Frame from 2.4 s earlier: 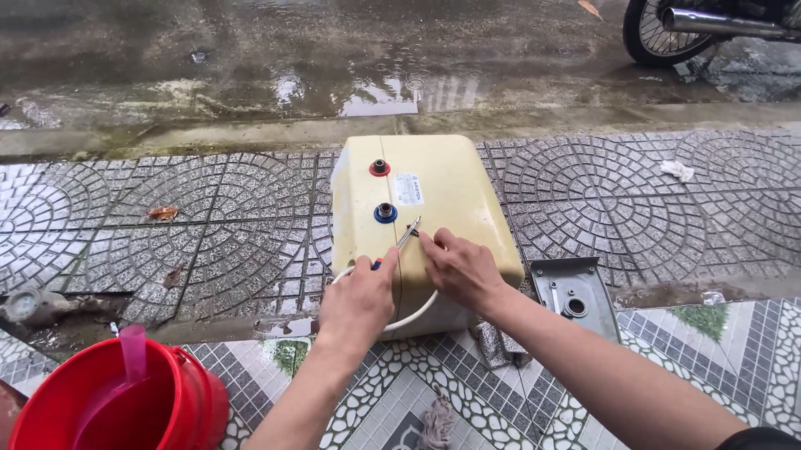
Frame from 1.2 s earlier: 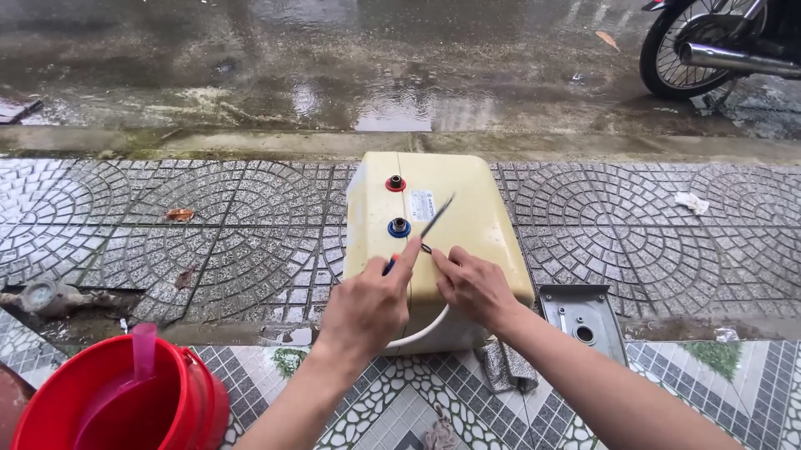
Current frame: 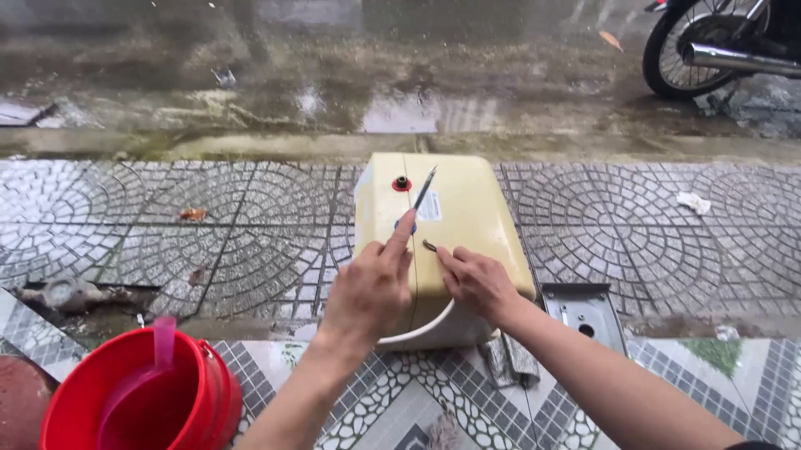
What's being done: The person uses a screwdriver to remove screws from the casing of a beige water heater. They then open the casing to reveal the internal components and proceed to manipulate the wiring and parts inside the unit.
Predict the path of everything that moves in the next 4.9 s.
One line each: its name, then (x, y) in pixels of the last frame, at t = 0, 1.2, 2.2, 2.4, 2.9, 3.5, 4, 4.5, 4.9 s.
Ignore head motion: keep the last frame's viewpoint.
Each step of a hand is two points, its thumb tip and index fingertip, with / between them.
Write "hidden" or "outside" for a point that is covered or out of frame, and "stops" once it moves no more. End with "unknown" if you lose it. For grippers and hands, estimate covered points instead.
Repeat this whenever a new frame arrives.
blue and orange screwdriver: (408, 225) (408, 262) (393, 169) (379, 219) (394, 257) (339, 241) (420, 233) (420, 229) (431, 227)
left hand: (401, 257)/(411, 217) (410, 272)/(420, 242) (364, 217)/(412, 176) (416, 197)/(413, 209) (417, 252)/(413, 257) (369, 229)/(358, 244) (420, 252)/(405, 236) (412, 252)/(415, 231) (418, 246)/(424, 227)

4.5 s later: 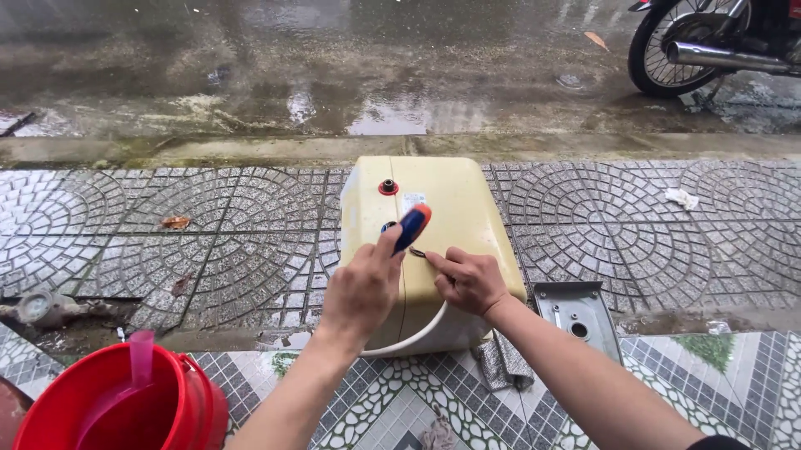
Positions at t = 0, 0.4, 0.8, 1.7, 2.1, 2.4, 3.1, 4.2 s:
blue and orange screwdriver: (403, 241) (414, 239) (408, 242) (391, 229) (384, 259) (283, 291) (295, 405) (295, 405)
white power cord: (379, 352) (382, 353) (378, 352) (383, 350) (381, 351) (373, 347) (370, 357) (382, 247)
left hand: (400, 261)/(403, 239) (406, 254)/(411, 235) (401, 268)/(402, 249) (392, 254)/(390, 235) (387, 267)/(381, 255) (292, 304)/(278, 302) (302, 293)/(302, 285) (373, 276)/(359, 258)
right hand: (443, 274)/(424, 256) (443, 275)/(426, 257) (442, 274)/(423, 255) (444, 274)/(425, 255) (443, 272)/(426, 255) (437, 265)/(430, 252) (418, 260)/(433, 265) (391, 187)/(402, 191)

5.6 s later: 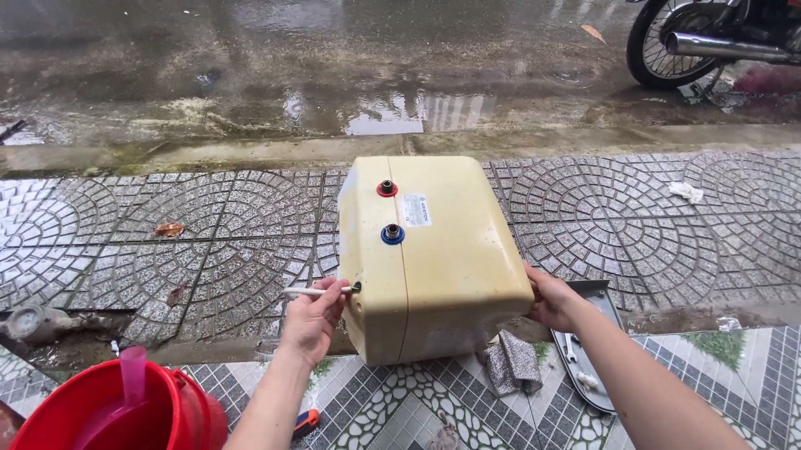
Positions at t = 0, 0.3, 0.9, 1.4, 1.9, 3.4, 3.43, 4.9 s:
white power cord: (307, 291) (315, 290) (310, 377) (356, 288) (335, 378) (220, 295) (220, 301) (164, 429)
left hand: (340, 280)/(332, 281) (345, 284)/(334, 318) (354, 290)/(360, 286) (350, 298)/(360, 289) (347, 305)/(358, 287) (356, 295)/(359, 289) (353, 299)/(359, 289) (341, 298)/(344, 297)
right hand: (519, 252)/(508, 282) (520, 253)/(510, 283) (519, 254)/(515, 285) (519, 255)/(518, 285) (521, 254)/(522, 283) (522, 255)/(525, 285) (523, 255)/(525, 285) (517, 295)/(510, 304)

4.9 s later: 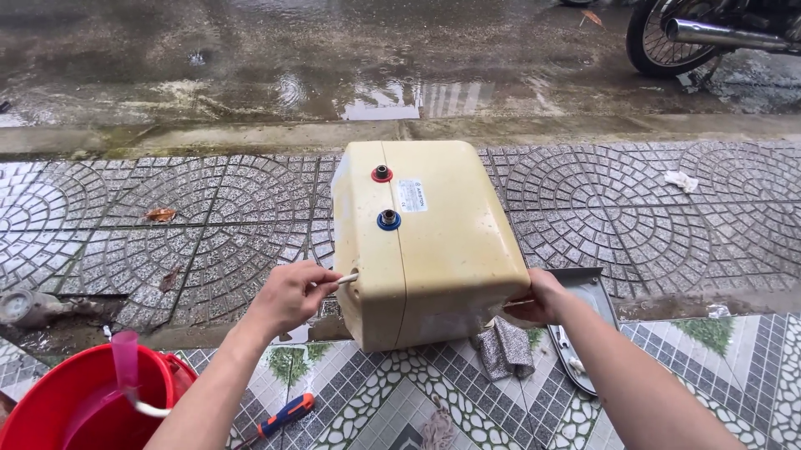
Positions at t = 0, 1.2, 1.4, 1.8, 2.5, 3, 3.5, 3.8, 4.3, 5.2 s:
white power cord: (156, 411) (160, 392) (176, 385) (220, 311) (232, 239) (328, 284) (221, 307) (213, 328) (227, 303) (222, 309)
left hand: (335, 283)/(338, 282) (342, 272)/(338, 282) (351, 281)/(346, 277) (346, 269)/(346, 276) (348, 279)/(348, 281) (348, 286)/(349, 275) (345, 275)/(344, 278) (344, 296)/(342, 280) (350, 280)/(343, 277) (337, 300)/(342, 279)
right hand: (511, 282)/(504, 290) (514, 283)/(507, 288) (514, 279)/(506, 283) (509, 262)/(509, 274) (512, 255)/(523, 278) (523, 252)/(521, 275) (516, 253)/(512, 274) (515, 259)/(518, 284) (512, 262)/(506, 284) (513, 276)/(518, 295)

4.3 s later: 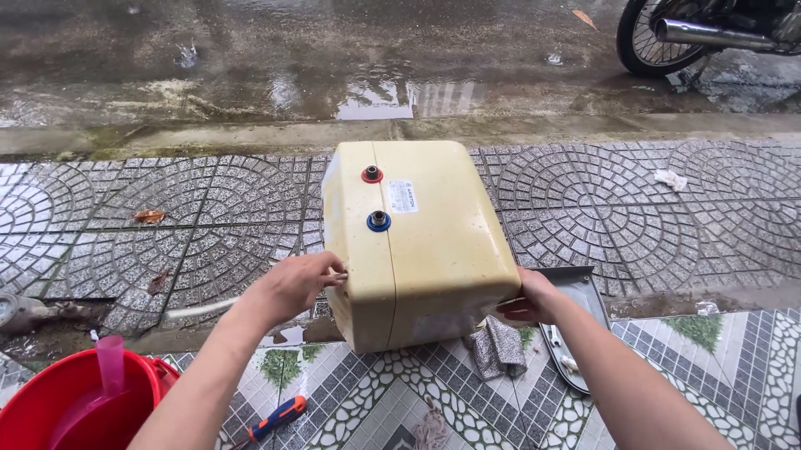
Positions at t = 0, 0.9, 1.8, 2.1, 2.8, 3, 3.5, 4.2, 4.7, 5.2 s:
white power cord: (215, 306) (209, 312) (222, 310) (215, 301) (234, 288) (246, 281) (307, 281) (331, 274) (323, 280) (325, 278)
left hand: (341, 282)/(334, 279) (328, 302)/(332, 281) (332, 288)/(330, 279) (332, 282)/(332, 285) (328, 286)/(324, 279) (331, 281)/(327, 279) (323, 289)/(319, 274) (327, 273)/(321, 275) (333, 283)/(330, 278) (349, 283)/(340, 259)
right hand: (503, 262)/(498, 284) (505, 276)/(510, 295) (511, 263)/(513, 295) (501, 262)/(501, 290) (518, 273)/(522, 291) (508, 267)/(506, 288) (526, 273)/(532, 278) (512, 250)/(501, 277) (511, 247)/(502, 279) (506, 244)/(503, 274)

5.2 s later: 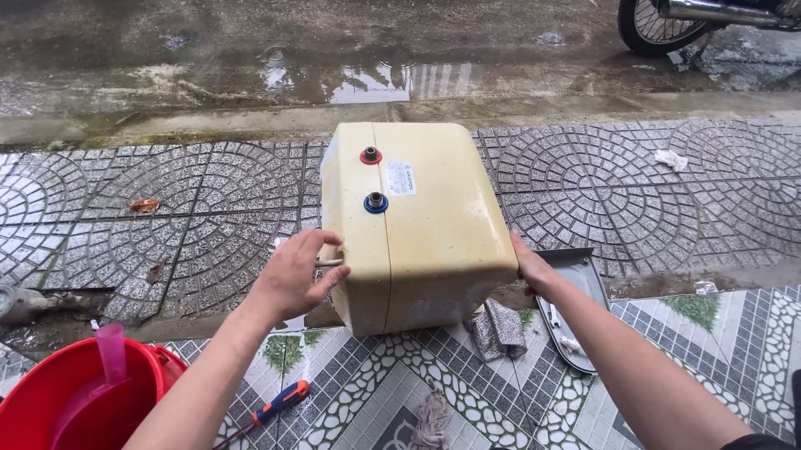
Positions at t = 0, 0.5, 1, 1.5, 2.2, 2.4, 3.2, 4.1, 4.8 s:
beige water heater: (417, 225) (415, 224) (338, 218) (247, 252) (233, 249) (239, 252) (367, 237) (402, 228) (417, 225)
white power cord: (325, 262) (294, 259) (203, 293) hidden hidden hidden hidden hidden hidden
left hand: (349, 268)/(340, 244) (394, 299)/(386, 227) (262, 284)/(250, 243) (186, 296)/(161, 251) (237, 275)/(193, 240) (220, 272)/(141, 257) (333, 282)/(278, 232) (348, 266)/(306, 213) (368, 273)/(327, 225)
right hand: (508, 226)/(504, 257) (499, 213)/(486, 246) (413, 223)/(416, 243) (234, 269)/(253, 276) (302, 273)/(341, 199) (297, 251)/(342, 194) (426, 288)/(456, 248) (449, 277)/(487, 236) (468, 275)/(504, 233)

